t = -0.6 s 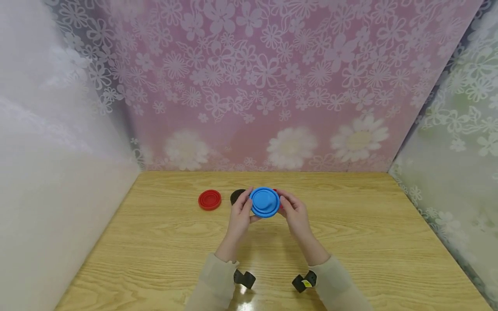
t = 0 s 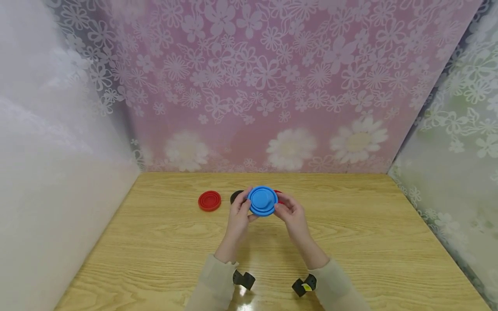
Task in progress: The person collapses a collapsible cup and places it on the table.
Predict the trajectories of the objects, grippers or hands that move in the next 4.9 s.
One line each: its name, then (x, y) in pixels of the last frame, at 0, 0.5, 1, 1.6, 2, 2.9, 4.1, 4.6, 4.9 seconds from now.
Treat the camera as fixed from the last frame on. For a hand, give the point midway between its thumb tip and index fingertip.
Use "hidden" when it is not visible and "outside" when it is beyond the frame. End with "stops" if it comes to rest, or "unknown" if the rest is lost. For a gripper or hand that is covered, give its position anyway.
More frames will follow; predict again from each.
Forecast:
blue collapsible cup: (263, 200) (268, 208) (263, 202) (267, 214) (266, 217) (271, 208) (267, 200) (268, 200) (271, 198)
left hand: (256, 193) (260, 203) (258, 194) (266, 203) (270, 204) (266, 204) (259, 198) (260, 197) (264, 197)
right hand: (279, 199) (283, 196) (281, 195) (275, 200) (273, 203) (281, 197) (286, 196) stops

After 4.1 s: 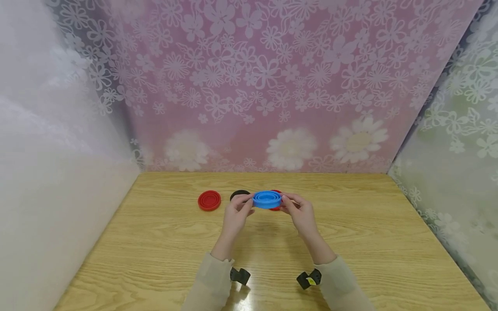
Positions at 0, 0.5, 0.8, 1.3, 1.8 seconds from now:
blue collapsible cup: (267, 200) (268, 200) (271, 198) (286, 195) (303, 196)
left hand: (259, 198) (259, 197) (263, 197) (279, 193) (297, 198)
right hand: (286, 196) (285, 196) (288, 194) (304, 192) (320, 193)

